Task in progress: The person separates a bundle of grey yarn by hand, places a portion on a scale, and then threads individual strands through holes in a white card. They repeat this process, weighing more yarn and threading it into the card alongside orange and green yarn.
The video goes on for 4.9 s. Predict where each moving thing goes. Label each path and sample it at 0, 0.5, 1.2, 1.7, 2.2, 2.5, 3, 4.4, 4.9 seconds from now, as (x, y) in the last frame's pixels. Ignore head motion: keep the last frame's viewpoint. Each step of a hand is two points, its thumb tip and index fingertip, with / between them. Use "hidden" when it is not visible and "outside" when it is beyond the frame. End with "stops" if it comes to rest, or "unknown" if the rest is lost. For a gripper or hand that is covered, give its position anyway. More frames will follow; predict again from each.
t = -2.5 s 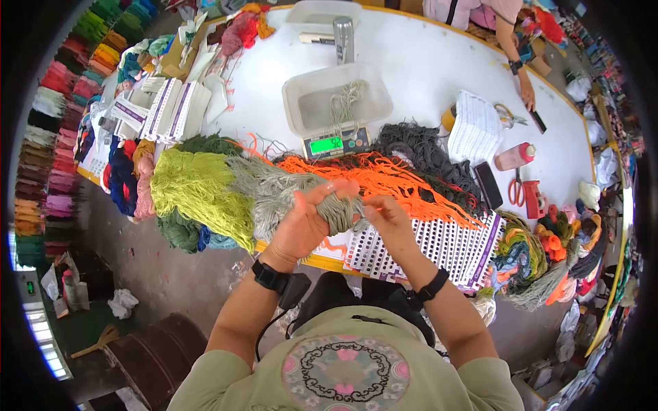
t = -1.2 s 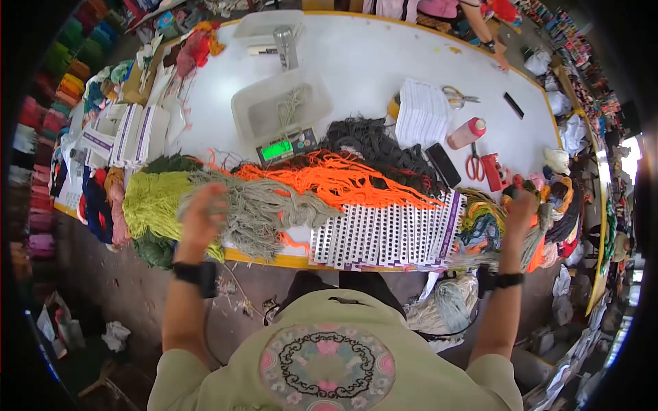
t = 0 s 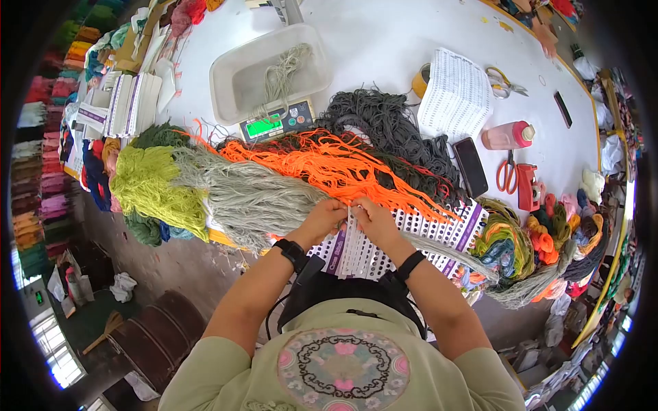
grey yarn bundle: (269, 200) (262, 199) (262, 207) (260, 201) (247, 196) (260, 197) (253, 191) (206, 238) (246, 205)
left hand: (348, 213)/(350, 214) (321, 206)/(324, 206) (342, 221)/(355, 214) (323, 225)/(335, 213) (254, 189)/(260, 185) (335, 215)/(338, 210) (316, 211)/(311, 208) (155, 205)/(168, 184) (314, 213)/(320, 209)
right hand: (356, 211)/(357, 208) (355, 213)/(358, 210) (350, 218)/(354, 210) (345, 218)/(352, 208) (343, 216)/(352, 212) (349, 214)/(353, 209) (353, 207)/(354, 207) (499, 274)/(487, 276) (416, 217)/(417, 217)

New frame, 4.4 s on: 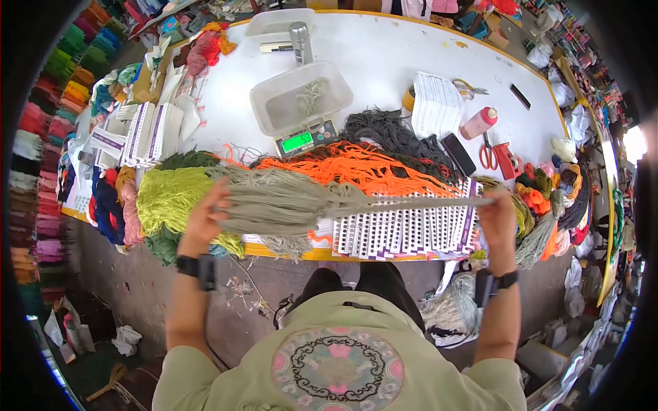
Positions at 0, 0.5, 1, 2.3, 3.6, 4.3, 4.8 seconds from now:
grey yarn bundle: (283, 203) (301, 192) (314, 199) (313, 194) (309, 184) stops
left hand: (217, 191)/(224, 178) (362, 186)/(363, 187) (383, 197)/(384, 200) (358, 188)/(361, 192) (283, 178)/(277, 172) (359, 198)/(355, 200) (360, 202)/(355, 200)
right hand: (504, 191)/(497, 194) (432, 187)/(432, 188) (391, 196)/(391, 195) (390, 195)/(392, 195) (382, 198)/(386, 196) (387, 194)/(388, 195) (387, 195)/(387, 195)

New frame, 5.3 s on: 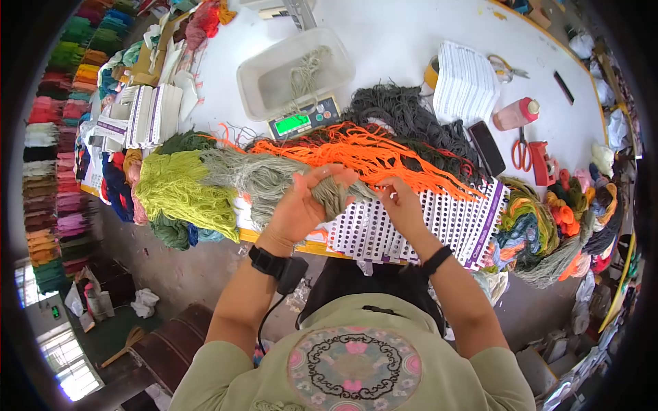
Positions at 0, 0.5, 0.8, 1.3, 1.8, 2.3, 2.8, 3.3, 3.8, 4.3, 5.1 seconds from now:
grey yarn bundle: (280, 185) (235, 220) (261, 227) (276, 192) (305, 192) (308, 192) (310, 192) (305, 189) (301, 193) (306, 194) (294, 181)
left hand: (297, 171)/(341, 167) (228, 221)/(281, 211) (196, 199)/(207, 180) (338, 186)/(347, 186) (394, 195)/(388, 191) (395, 192)/(397, 198) (398, 192)/(398, 196) (360, 188)/(363, 188) (376, 191)/(372, 194) (392, 211)/(404, 195) (325, 178)/(329, 176)
right hand: (378, 195)/(383, 189) (320, 245)/(317, 249) (533, 230)/(517, 230) (450, 198)/(447, 200) (407, 187)/(408, 187) (402, 190)/(402, 185) (404, 190)/(404, 186) (404, 192)/(404, 188) (401, 193)/(401, 189) (395, 201)/(391, 191) (392, 199)/(397, 192)

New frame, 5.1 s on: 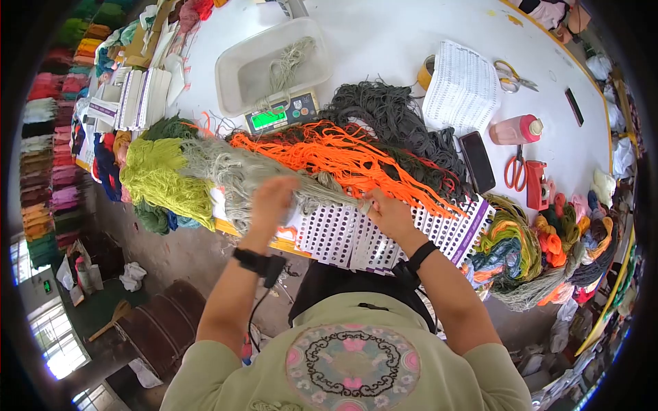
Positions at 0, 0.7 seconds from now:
left hand: (290, 183)/(295, 180) (336, 203)/(332, 204)

